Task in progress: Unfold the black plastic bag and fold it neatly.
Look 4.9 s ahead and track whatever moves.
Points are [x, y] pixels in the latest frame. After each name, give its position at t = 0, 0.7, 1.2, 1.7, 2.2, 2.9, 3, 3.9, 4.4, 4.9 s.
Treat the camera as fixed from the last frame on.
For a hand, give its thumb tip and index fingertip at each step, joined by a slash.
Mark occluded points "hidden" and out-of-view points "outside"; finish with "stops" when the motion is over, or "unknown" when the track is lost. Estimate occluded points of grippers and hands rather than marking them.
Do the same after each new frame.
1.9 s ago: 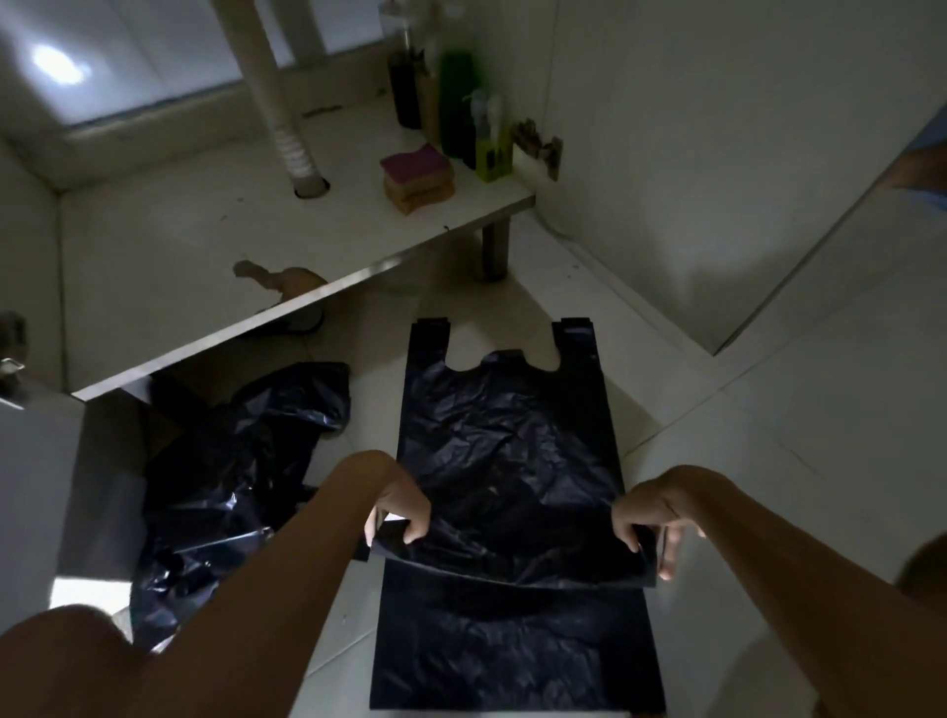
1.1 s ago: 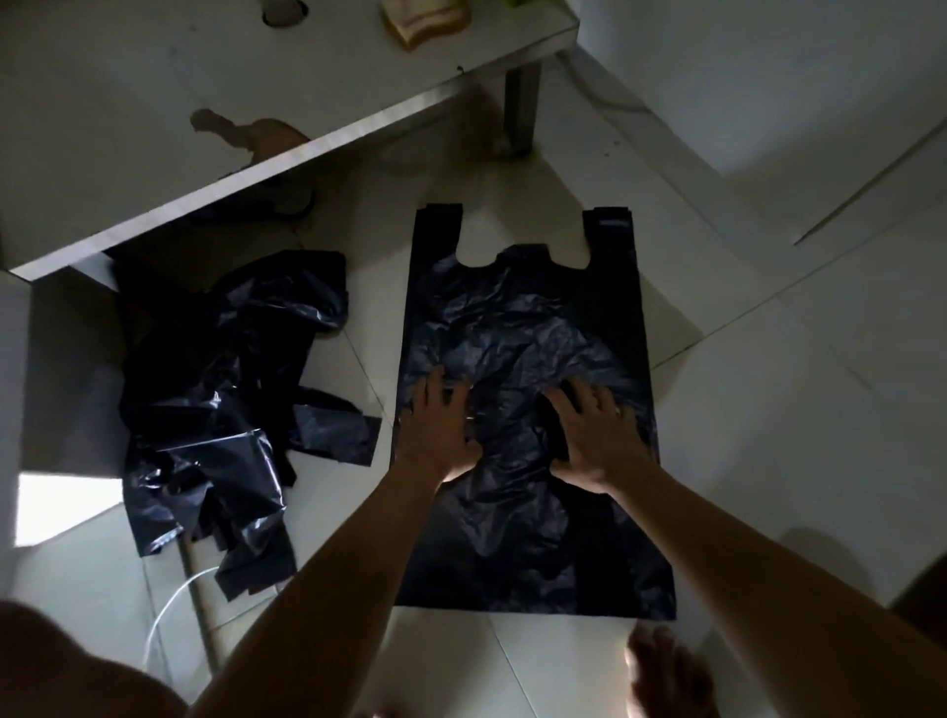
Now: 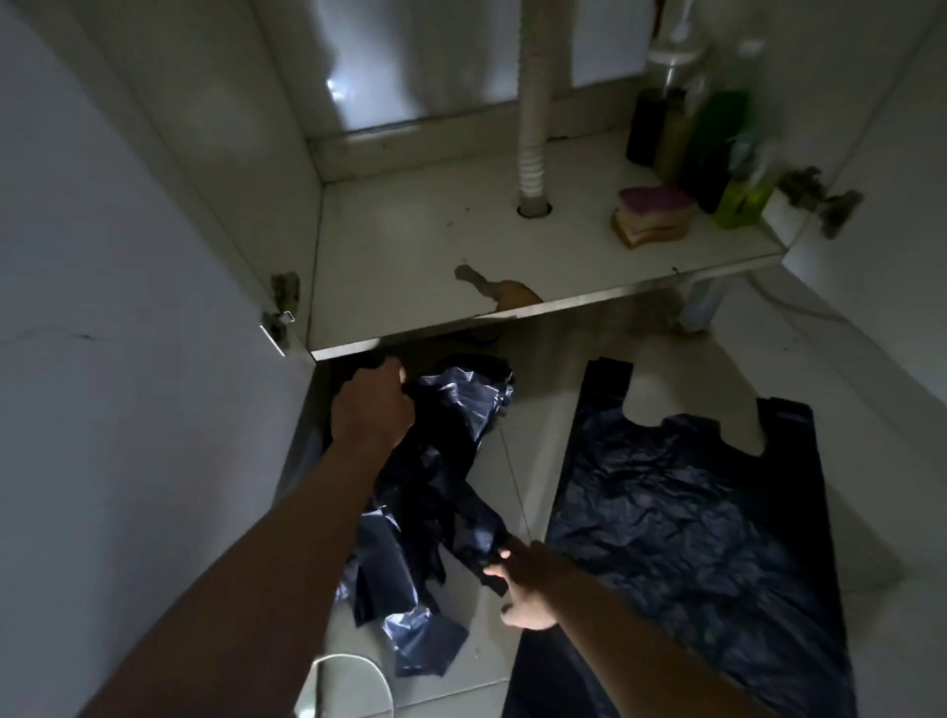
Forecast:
black plastic bag: [422, 474] [389, 478] [373, 428] [371, 270] [612, 162] outside outside outside outside [801, 519]
left hand: [405, 397]/[398, 380] [374, 400]/[373, 400] [288, 288]/[298, 285] [322, 87]/[327, 92] [474, 48]/[502, 55] outside outside outside [732, 314]/[720, 321] [665, 524]/[661, 526]
right hand: [504, 607]/[487, 561] [475, 403]/[482, 408] [460, 466]/[465, 483] [515, 395]/[541, 361] [768, 132]/[779, 131] outside outside outside outside outside

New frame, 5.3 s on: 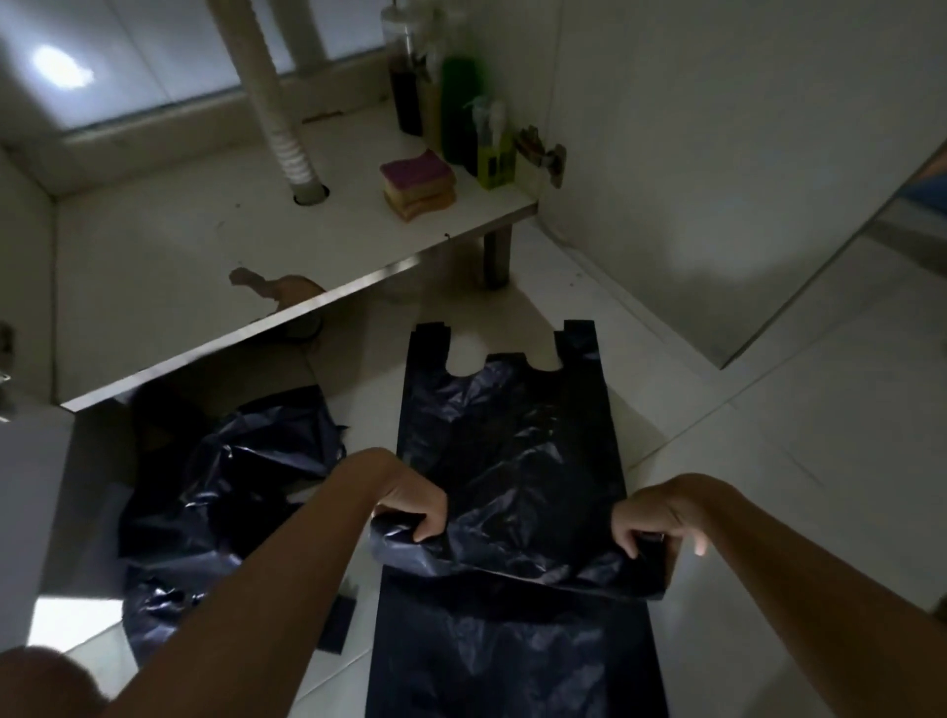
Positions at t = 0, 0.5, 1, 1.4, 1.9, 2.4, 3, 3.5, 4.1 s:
black plastic bag: [511, 474] [510, 542] [498, 503] stops
black plastic bag: [229, 496] [229, 496] [229, 496] [229, 496] [229, 496] [229, 496] [229, 496] [126, 507] outside
left hand: [416, 531]/[421, 525] [408, 621]/[409, 617] [483, 491]/[460, 449] [466, 452]/[436, 415] [460, 427]/[433, 395] [476, 455]/[451, 421] [360, 453]/[356, 422] [257, 455]/[259, 422] [158, 433]/[168, 420]
right hand: [639, 551]/[627, 530] [645, 648]/[640, 644] [540, 500]/[554, 455] [543, 456]/[567, 418] [537, 428]/[562, 396] [525, 460]/[539, 421] [445, 467]/[441, 430] [400, 494]/[409, 452] [243, 433]/[263, 426]

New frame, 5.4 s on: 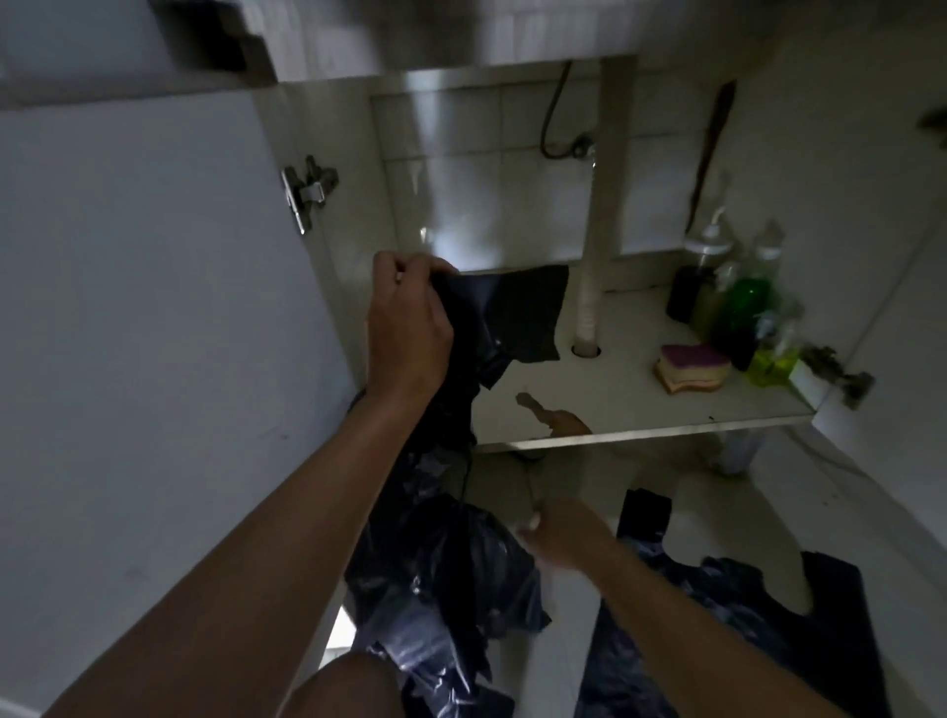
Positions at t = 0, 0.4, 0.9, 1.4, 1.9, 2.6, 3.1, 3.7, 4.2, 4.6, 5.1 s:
black plastic bag: [451, 385] [573, 332] [869, 357] outside [931, 464] [880, 450] [925, 397] [923, 511] [834, 674] [809, 716] outside
left hand: [416, 285]/[439, 271] [547, 214]/[569, 199] [937, 239]/[836, 217] [911, 303]/[877, 239] [772, 265]/[756, 267] [718, 298]/[692, 293] [787, 180]/[764, 190] [733, 476]/[728, 473] [688, 664]/[671, 647] [659, 716]/[658, 704] outside
right hand: [520, 528]/[534, 532] [682, 290]/[652, 283] [893, 177]/[880, 196] outside outside outside outside outside outside outside outside

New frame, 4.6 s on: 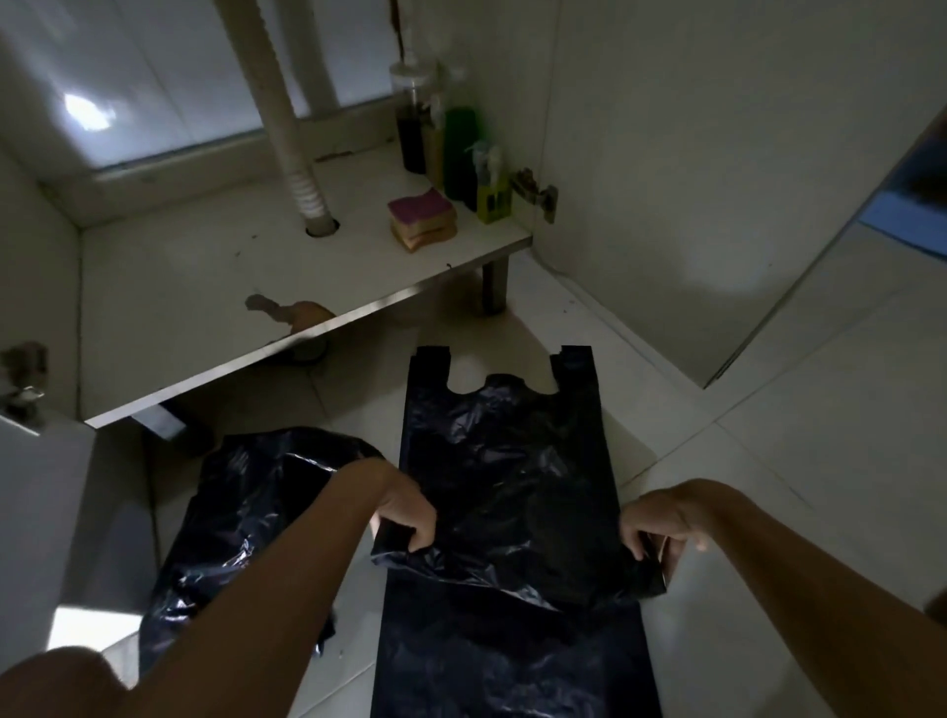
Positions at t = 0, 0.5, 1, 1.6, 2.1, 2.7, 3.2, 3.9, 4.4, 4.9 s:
black plastic bag: [511, 489] [509, 537] [489, 531] stops
black plastic bag: [244, 518] [244, 518] [244, 518] [244, 518] [244, 518] [244, 518] [189, 519] outside outside hidden
left hand: [414, 545]/[415, 535] [408, 647]/[405, 638] [496, 482]/[472, 442] [481, 454]/[456, 422] [479, 500]/[456, 464] [438, 475]/[438, 437] [305, 426]/[304, 420] [114, 408]/[165, 385] [169, 400]/[132, 336] [81, 328]/[57, 380]
right hand: [647, 552]/[633, 547] [665, 623]/[645, 617] [538, 504]/[548, 467] [526, 460]/[545, 428] [527, 512]/[542, 470] [490, 495]/[494, 470] [384, 489]/[385, 455] [289, 440]/[301, 417] [203, 346]/[203, 340] [203, 384]/[219, 388]

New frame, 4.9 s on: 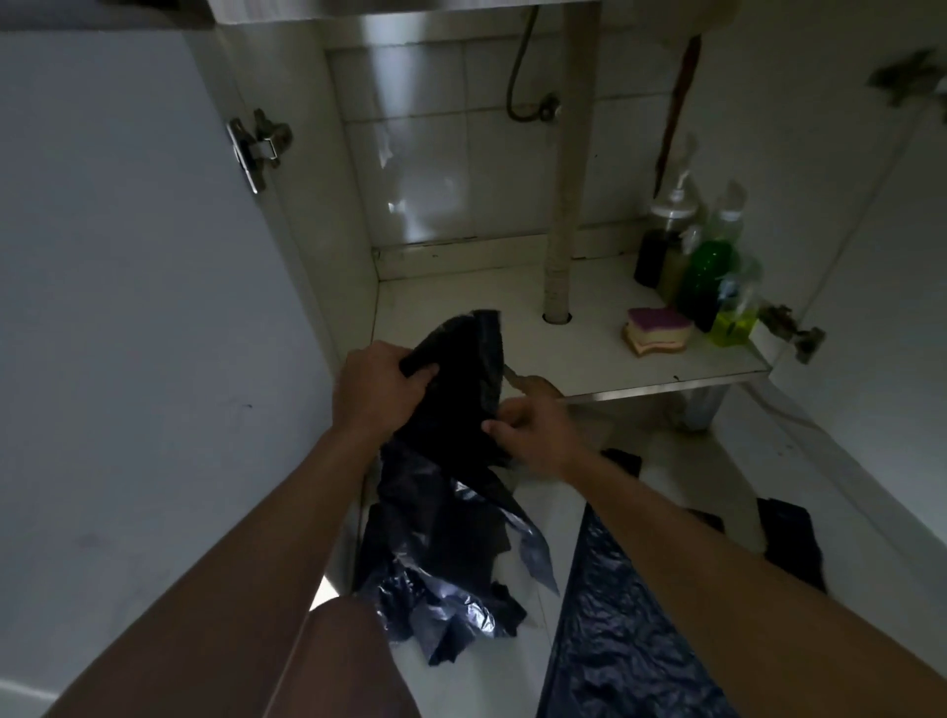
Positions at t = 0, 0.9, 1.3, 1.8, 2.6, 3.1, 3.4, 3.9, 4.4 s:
black plastic bag: [451, 452] [438, 428] [424, 343] [526, 368] [755, 392] [881, 347] [851, 467] [760, 608] [717, 662]
left hand: [437, 363]/[417, 396] [374, 312]/[376, 339] [345, 212]/[365, 232] [462, 246]/[449, 243] [661, 212]/[646, 197] [764, 228]/[738, 224] [730, 427]/[712, 437] [667, 613]/[647, 608] [624, 686]/[629, 673]
right hand: [484, 427]/[495, 433] [500, 354]/[502, 362] [480, 334]/[487, 322] [596, 298]/[598, 288] outside outside outside outside outside

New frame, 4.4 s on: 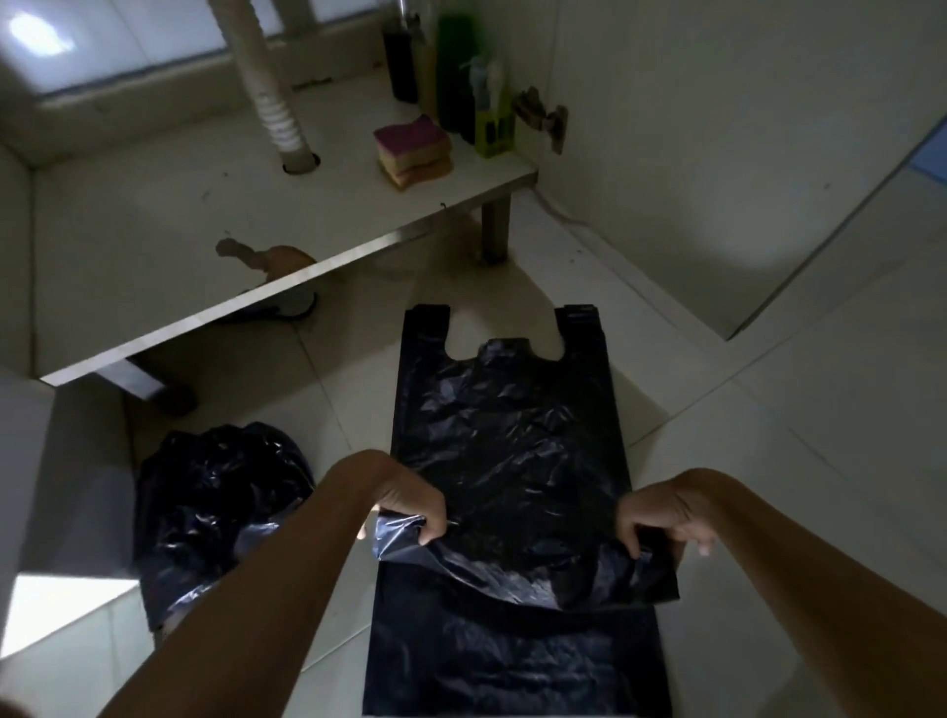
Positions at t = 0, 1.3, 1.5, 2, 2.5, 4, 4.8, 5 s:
black plastic bag: [511, 474] [495, 489] stops
black plastic bag: [215, 503] [215, 503] [215, 503] [215, 503] [215, 503] [241, 500] [201, 347] [226, 322]
left hand: [421, 536]/[419, 525] [473, 454]/[454, 415] [473, 449]/[452, 410] [469, 470]/[444, 431] [465, 417]/[435, 385] [266, 446]/[260, 448] [92, 291]/[112, 278] [93, 263]/[112, 257]
right hand: [641, 557]/[617, 558] [539, 459]/[556, 419] [539, 449]/[553, 409] [532, 466]/[549, 424] [544, 413]/[563, 378] [319, 494]/[339, 450] [323, 266]/[324, 273] [338, 189]/[346, 190]

